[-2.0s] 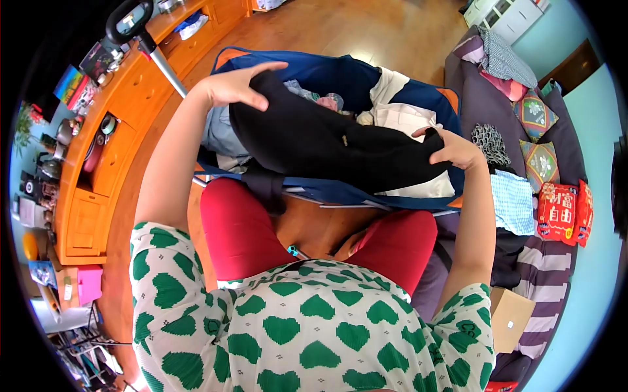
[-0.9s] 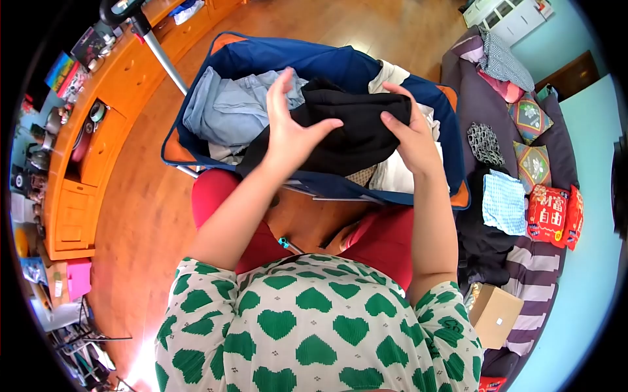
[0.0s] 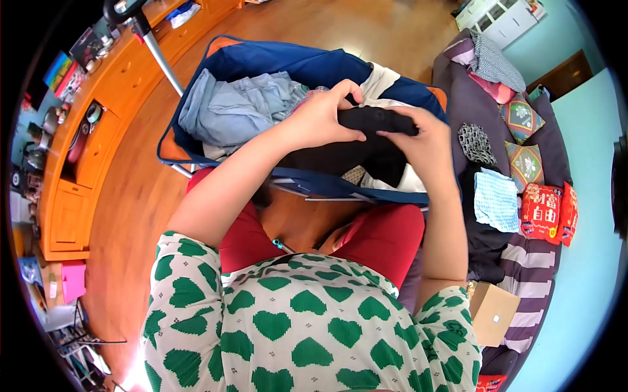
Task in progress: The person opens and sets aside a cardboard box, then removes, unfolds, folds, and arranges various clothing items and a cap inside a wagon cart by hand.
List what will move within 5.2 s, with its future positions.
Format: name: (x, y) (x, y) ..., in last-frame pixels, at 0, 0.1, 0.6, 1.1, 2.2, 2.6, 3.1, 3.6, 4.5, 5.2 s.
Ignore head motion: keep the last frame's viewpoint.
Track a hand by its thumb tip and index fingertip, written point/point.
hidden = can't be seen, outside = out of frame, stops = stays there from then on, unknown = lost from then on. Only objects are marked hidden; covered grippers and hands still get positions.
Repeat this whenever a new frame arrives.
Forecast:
black trousers: (358, 142) (383, 137) (440, 131) (413, 15) (262, 211) (313, 208) (280, 236) (266, 243) (267, 250) (290, 247)
left hand: (356, 136)/(360, 104) (348, 129)/(353, 104) (320, 134)/(325, 121) outside (69, 196)/(54, 158) (201, 196)/(200, 168) (211, 230)/(208, 212) (214, 235)/(214, 228) (202, 257)/(204, 241) (210, 262)/(203, 259)
right hand: (385, 135)/(390, 104) (426, 118)/(427, 96) (548, 138)/(557, 133) (538, 126)/(539, 121) (546, 225)/(549, 215) (455, 222)/(471, 212) (301, 259)/(298, 249) (265, 215)/(261, 204) (327, 240)/(321, 232) (368, 239)/(373, 228)

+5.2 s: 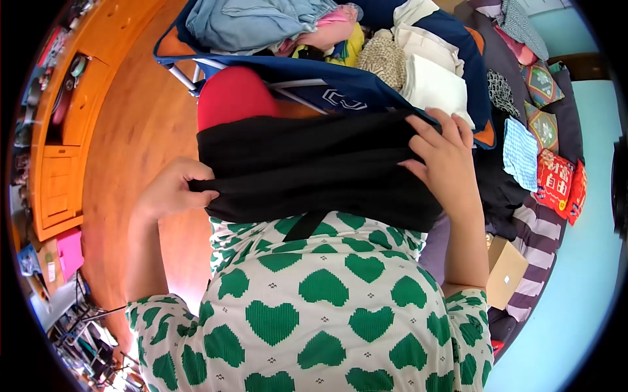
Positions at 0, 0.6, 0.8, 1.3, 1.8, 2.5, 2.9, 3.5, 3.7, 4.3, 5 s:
black trousers: (319, 169) (339, 178) (352, 191) (358, 175) (353, 169) (344, 177) (371, 224) (327, 196) (402, 163) (321, 172) (471, 150)
left hand: (210, 197)/(201, 193) (322, 159)/(313, 148) (367, 155)/(374, 133) (373, 125)/(384, 115) (302, 135)/(314, 135) (280, 186)/(264, 173) (259, 306)/(268, 285) (206, 86)/(201, 52) (224, 37)/(264, 38) (389, 44)/(381, 28) (396, 95)/(418, 104)
right hand: (412, 165)/(421, 150) (420, 171)/(432, 159) (427, 176)/(432, 164) (413, 142)/(424, 129) (419, 126)/(425, 113) (436, 123)/(440, 112) (502, 107)/(520, 98) (486, 192)/(528, 119) (517, 153)/(516, 132) (442, 67)/(387, 60) (576, 72)/(531, 49)

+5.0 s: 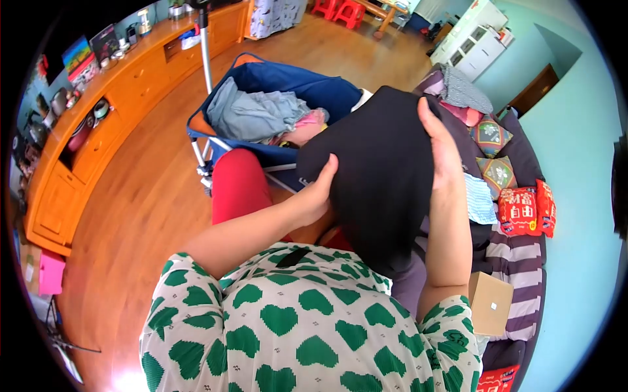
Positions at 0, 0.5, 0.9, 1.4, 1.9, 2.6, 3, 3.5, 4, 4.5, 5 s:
black trousers: (381, 171) (370, 172) (356, 128) (366, 109) (376, 152) (356, 129) (421, 128) (494, 133) (329, 105) (301, 112) (336, 118)
left hand: (335, 151)/(355, 162) (327, 141)/(338, 141) (297, 29)/(278, 20) outside (362, 42)/(368, 45) (328, 39)/(303, 24) unknown
right hand: (420, 101)/(395, 105) (405, 145)/(397, 113) (424, 49)/(431, 40) (450, 81)/(439, 67) (439, 87)/(424, 96) (442, 89)/(437, 85) unknown

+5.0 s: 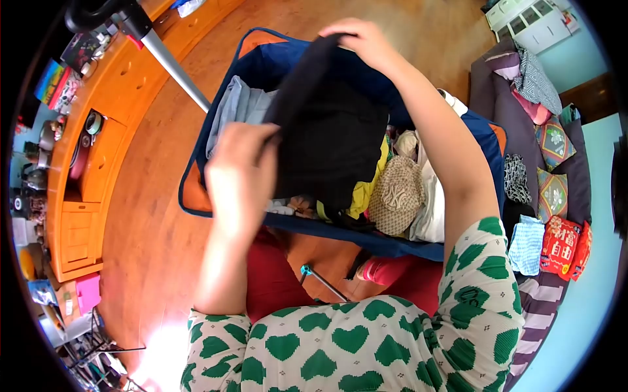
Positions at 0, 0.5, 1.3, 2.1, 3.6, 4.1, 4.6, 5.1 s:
black trousers: (324, 132) (338, 118) (335, 130) (334, 132) (326, 130) (347, 33) (315, 126) (343, 147)
left hand: (271, 142)/(271, 131) (338, 147)/(333, 132) (313, 117)/(287, 89) (312, 114)/(289, 98) (288, 119)/(291, 104) (286, 25)/(285, 25) (277, 125)/(265, 133) (299, 144)/(297, 145)
right hand: (339, 41)/(324, 35) (385, 109)/(374, 98) (367, 133)/(378, 133) (378, 134)/(368, 136) (373, 131)/(365, 126) (394, 65)/(388, 52) (360, 127)/(352, 137) (381, 154)/(370, 155)

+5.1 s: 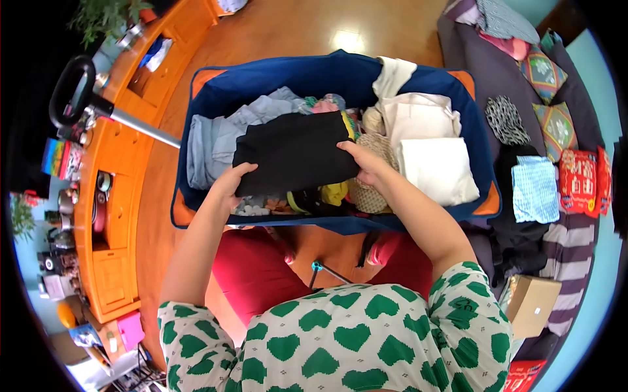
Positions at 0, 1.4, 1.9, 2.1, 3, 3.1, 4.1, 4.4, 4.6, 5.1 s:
black trousers: (296, 152) (423, 119) (413, 123) stops
brown and cream garment: (394, 76) (394, 76) (394, 76) (394, 76) (340, 170) (344, 186) (351, 191) (355, 222) (328, 303) (348, 205)
left hand: (257, 163)/(260, 162) (414, 127)/(422, 112) (382, 156)/(383, 147) (342, 170)/(346, 158) (339, 144)/(352, 143) (343, 153)/(354, 146) (333, 224)/(335, 186) (341, 245)/(355, 215) (348, 252)/(367, 227) (290, 176)/(306, 151)
right hand: (339, 144)/(333, 147) (426, 119)/(434, 104) (429, 116)/(434, 105) (402, 97)/(415, 82) (354, 253)/(343, 234) (360, 251)/(350, 235) (369, 204)/(360, 168) (387, 221)/(356, 196) (384, 239)/(354, 215) (402, 202)/(380, 179)

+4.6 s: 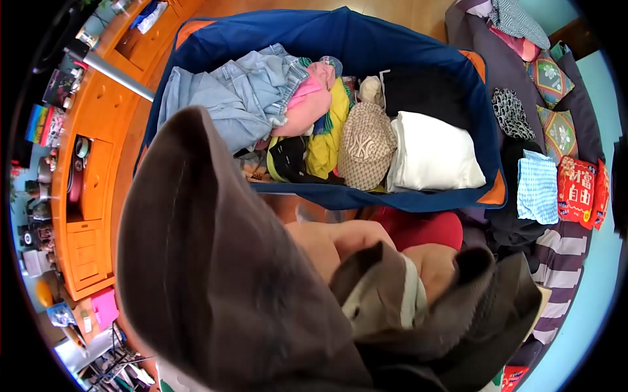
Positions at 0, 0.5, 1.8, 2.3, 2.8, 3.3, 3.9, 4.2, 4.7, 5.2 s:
brown and cream garment: (314, 304) (350, 168) (405, 169) (411, 188) (377, 158) (426, 172) (435, 170) (548, 102) (507, 111) (507, 111)
left hand: (344, 234)/(370, 202) (271, 121)/(298, 94) (276, 124)/(294, 93) (365, 172)/(369, 169) (283, 135)/(308, 119) (376, 233)/(390, 153) (384, 172)/(397, 168) (326, 114)/(333, 116) (190, 83)/(197, 78) (173, 78)/(181, 73)
right hand: (401, 221)/(359, 183) (426, 170)/(396, 138) (481, 123)/(467, 91) (453, 147)/(444, 109) (399, 161)/(415, 115) (502, 126)/(511, 104) (462, 182)/(491, 155) (532, 156)/(541, 155) (327, 136)/(323, 131) (254, 132)/(224, 119)

